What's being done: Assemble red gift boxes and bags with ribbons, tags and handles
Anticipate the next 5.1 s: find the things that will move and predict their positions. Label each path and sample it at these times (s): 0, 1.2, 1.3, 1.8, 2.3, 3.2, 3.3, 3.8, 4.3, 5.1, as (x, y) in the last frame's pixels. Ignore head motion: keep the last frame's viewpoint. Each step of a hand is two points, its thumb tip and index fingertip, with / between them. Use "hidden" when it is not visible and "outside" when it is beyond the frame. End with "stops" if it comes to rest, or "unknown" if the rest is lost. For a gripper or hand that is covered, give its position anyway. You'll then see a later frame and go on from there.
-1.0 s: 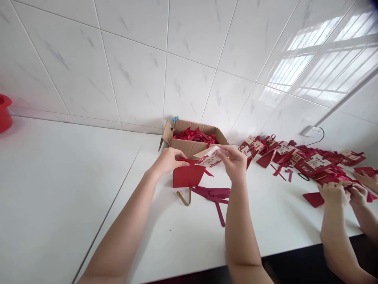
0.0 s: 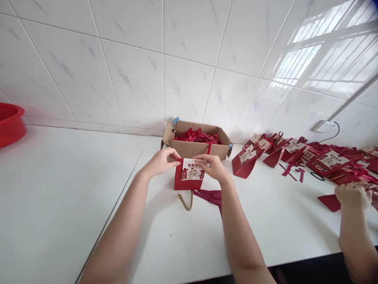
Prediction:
red paper gift box: (188, 177) (189, 176) (189, 176) (190, 176) (190, 177) (193, 174) (194, 174) (194, 175) (192, 166) (192, 166)
printed wedding card tag: (193, 170) (191, 169) (191, 169) (191, 169) (192, 169) (194, 166) (194, 167) (194, 167) (196, 162) (183, 160)
gold handle strap: (187, 205) (187, 205) (187, 205) (187, 205) (187, 205) (187, 205) (189, 205) (192, 195) (222, 182) (217, 171)
left hand: (182, 162)/(180, 161) (188, 159)/(186, 160) (188, 159)/(186, 160) (189, 160)/(186, 160) (191, 161)/(186, 161) (180, 197)/(184, 196) (179, 198)/(185, 195) (183, 191)/(183, 194) (196, 175)/(204, 181) (186, 169)/(194, 172)
right hand: (197, 161)/(193, 160) (194, 163)/(191, 162) (194, 163)/(191, 162) (195, 159)/(192, 162) (194, 160)/(194, 162) (197, 161)/(200, 163) (197, 161)/(200, 164) (197, 161)/(201, 164) (199, 162)/(197, 160) (197, 171)/(194, 166)

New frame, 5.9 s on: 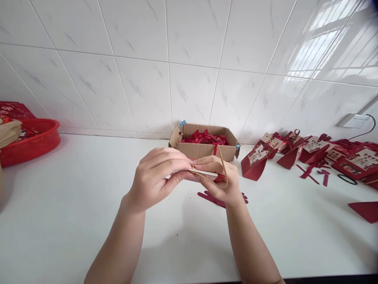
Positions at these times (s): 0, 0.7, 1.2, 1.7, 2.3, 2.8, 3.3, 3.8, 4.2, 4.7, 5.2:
red paper gift box: (201, 174) (196, 174) (196, 175) (198, 176) (199, 177) (196, 175) (194, 178) (194, 180) (195, 181) (193, 195) (193, 192)
printed wedding card tag: (200, 172) (194, 170) (195, 170) (199, 171) (198, 173) (198, 171) (195, 174) (195, 176) (196, 176) (196, 184) (195, 183)
gold handle strap: (222, 176) (221, 171) (221, 172) (225, 175) (229, 173) (218, 161) (214, 168) (216, 169) (217, 169) (216, 168) (213, 166)
left hand: (191, 170)/(193, 171) (191, 165)/(194, 162) (192, 163)/(196, 160) (196, 166)/(203, 164) (197, 167)/(198, 168) (194, 164)/(196, 165) (195, 166)/(197, 170) (196, 167)/(197, 171) (196, 168)/(197, 171) (198, 170)/(198, 166) (200, 171)/(198, 171)
right hand: (196, 176)/(195, 172) (198, 172)/(195, 166) (200, 172)/(197, 166) (202, 173)/(199, 170) (202, 174)/(201, 166) (209, 170)/(211, 143) (203, 174)/(200, 164) (203, 173)/(200, 166) (202, 174)/(202, 166) (203, 172)/(202, 168) (202, 168)/(200, 168)

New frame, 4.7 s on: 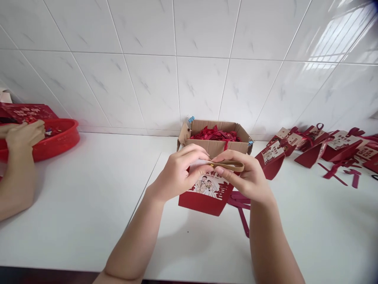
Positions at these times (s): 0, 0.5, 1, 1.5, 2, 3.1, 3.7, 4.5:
red paper gift box: (205, 193) (204, 191) (204, 192) (205, 185) (227, 168) (219, 169) (211, 185) (218, 165)
printed wedding card tag: (208, 182) (207, 181) (207, 183) (207, 177) (227, 169) (218, 168) (211, 180) (218, 165)
gold handle strap: (229, 166) (225, 164) (221, 160) (214, 152) (214, 192) (214, 195) (209, 162) (215, 195)
left hand: (210, 167)/(210, 163) (212, 168)/(210, 168) (214, 170)/(211, 169) (212, 164)/(210, 163) (212, 175)/(220, 181) (212, 178)/(219, 183) (212, 171)/(217, 167) (210, 174)/(216, 179)
right hand: (216, 170)/(214, 165) (214, 166)/(212, 165) (214, 166)/(211, 162) (213, 157)/(212, 157) (218, 186)/(218, 171) (220, 186)/(224, 186) (216, 170)/(219, 171) (224, 182)/(227, 187)

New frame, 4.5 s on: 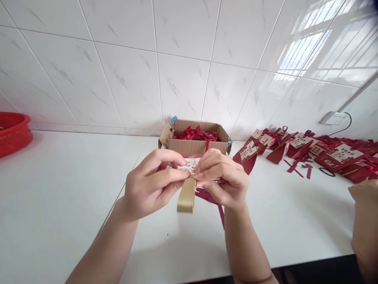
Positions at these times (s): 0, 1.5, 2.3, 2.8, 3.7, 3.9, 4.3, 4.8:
red paper gift box: (192, 166) (188, 218) (191, 214) (188, 208) (181, 186) (184, 186) (186, 183) (184, 181)
printed wedding card tag: (192, 166) (188, 212) (191, 208) (190, 204) (184, 178) (186, 178) (188, 177) (186, 174)
gold handle strap: (187, 196) (183, 194) (182, 192) (183, 189) (188, 156) (187, 154) (189, 152) (188, 151)
left hand: (185, 175)/(190, 179) (188, 196)/(184, 196) (189, 193)/(185, 193) (188, 191)/(186, 191) (188, 166)/(186, 164) (190, 164)/(190, 162) (189, 163)/(186, 164) (188, 160)/(186, 164)
right hand: (197, 182)/(199, 187) (193, 199)/(189, 192) (190, 190)/(194, 193) (189, 186)/(193, 190) (191, 163)/(194, 168) (191, 162)/(194, 166) stops

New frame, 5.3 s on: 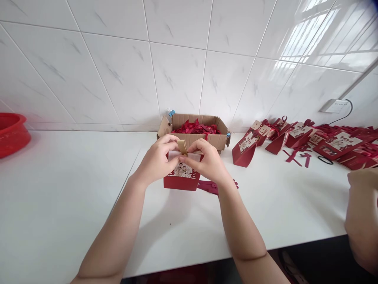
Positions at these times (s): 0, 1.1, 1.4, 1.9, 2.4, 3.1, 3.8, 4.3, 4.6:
red paper gift box: (182, 174) (223, 153) (229, 153) (209, 157) (184, 166) (189, 165) (180, 148) (179, 149) (186, 142)
printed wedding card tag: (183, 167) (225, 146) (231, 146) (211, 150) (190, 153) (191, 155) (179, 146) (179, 148) (186, 144)
gold handle strap: (182, 147) (233, 131) (237, 131) (217, 129) (198, 125) (194, 129) (163, 180) (166, 193) (168, 195)
left hand: (180, 155)/(183, 157) (181, 155)/(177, 143) (181, 156)/(177, 146) (186, 151)/(180, 137) (184, 141)/(181, 142) (184, 146)/(182, 141) (167, 173)/(180, 179) (165, 187)/(182, 198) (172, 191)/(183, 201)
right hand: (181, 159)/(191, 156) (233, 138)/(234, 138) (238, 139)/(238, 139) (217, 138)/(219, 137) (197, 138)/(198, 137) (194, 142)/(198, 140) (185, 161)/(184, 169) (187, 165)/(182, 171) (193, 167)/(187, 181)

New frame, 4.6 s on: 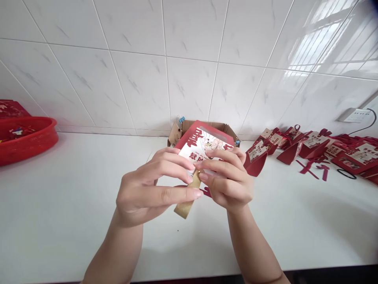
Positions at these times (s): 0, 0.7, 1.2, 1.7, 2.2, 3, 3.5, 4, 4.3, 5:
red paper gift box: (204, 148) (199, 158) (193, 171) (193, 168) (189, 179) (241, 164) (245, 163) stops
printed wedding card tag: (204, 150) (199, 160) (194, 174) (193, 172) (190, 172) (244, 155) (248, 154) stops
gold handle strap: (187, 197) (183, 195) (184, 236) (182, 233) (192, 154) (252, 138) (254, 143) (258, 143) stops
plain red paper gift box: hidden outside outside outside outside outside outside (123, 165) (142, 159) (184, 192)
left hand: (192, 194)/(202, 204) (194, 190)/(192, 185) (187, 193)/(188, 196) (184, 185)/(187, 193) (189, 160)/(182, 158) (165, 148)/(153, 131) (120, 134)/(99, 144) (127, 155)/(114, 155) (135, 152)/(125, 149) (173, 171)/(172, 163)
right hand: (209, 172)/(204, 185) (207, 172)/(205, 182) (214, 186)/(202, 204) (210, 187)/(200, 204) (192, 167)/(196, 161) (251, 145)/(253, 146) (250, 154)/(256, 152) (295, 152)/(326, 150) (242, 142)/(246, 132) (191, 178)/(191, 168)

